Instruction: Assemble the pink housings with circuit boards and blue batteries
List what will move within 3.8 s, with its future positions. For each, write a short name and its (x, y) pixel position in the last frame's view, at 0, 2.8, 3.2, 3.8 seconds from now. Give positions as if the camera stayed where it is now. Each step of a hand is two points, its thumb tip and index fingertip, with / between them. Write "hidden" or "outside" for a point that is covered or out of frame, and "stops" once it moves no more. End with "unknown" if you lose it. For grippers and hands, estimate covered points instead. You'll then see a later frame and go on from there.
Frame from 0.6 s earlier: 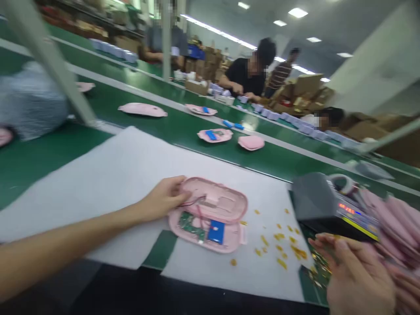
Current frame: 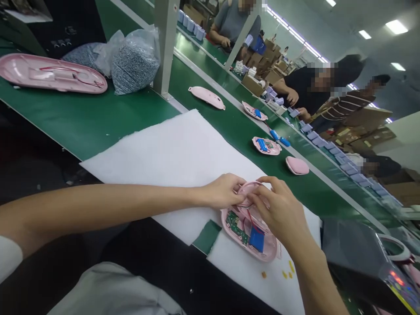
pink housing cover with wires: (256, 199) (302, 184) stops
pink housing with circuit board and blue battery: (266, 145) hidden hidden (228, 228)
pink housing cover with wires: hidden hidden outside (264, 208)

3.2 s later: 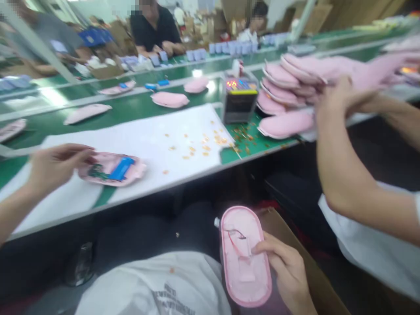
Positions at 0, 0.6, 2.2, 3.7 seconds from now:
pink housing with circuit board and blue battery: hidden (105, 177) (126, 178) (124, 177)
pink housing cover with wires: (245, 255) (126, 147) (122, 148) (132, 148)
right hand: (261, 253)/(255, 262) (60, 129)/(45, 129) (144, 92)/(150, 99) (64, 137)/(80, 135)

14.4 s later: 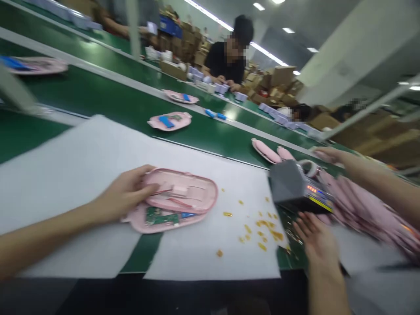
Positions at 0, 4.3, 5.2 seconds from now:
pink housing cover with wires: (180, 190) (243, 148) (243, 148)
pink housing with circuit board and blue battery: (169, 121) (189, 258) (183, 257)
left hand: (162, 187)/(162, 180) (165, 254)/(173, 250) (160, 220)/(174, 221)

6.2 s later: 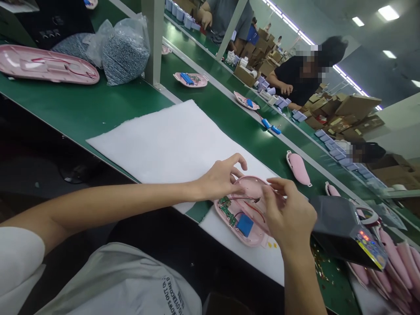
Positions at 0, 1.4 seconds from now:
pink housing with circuit board and blue battery: (240, 221) (250, 219)
left hand: (248, 193)/(243, 173) (247, 190)/(246, 184)
right hand: (261, 187)/(264, 185) (349, 243)/(340, 246)

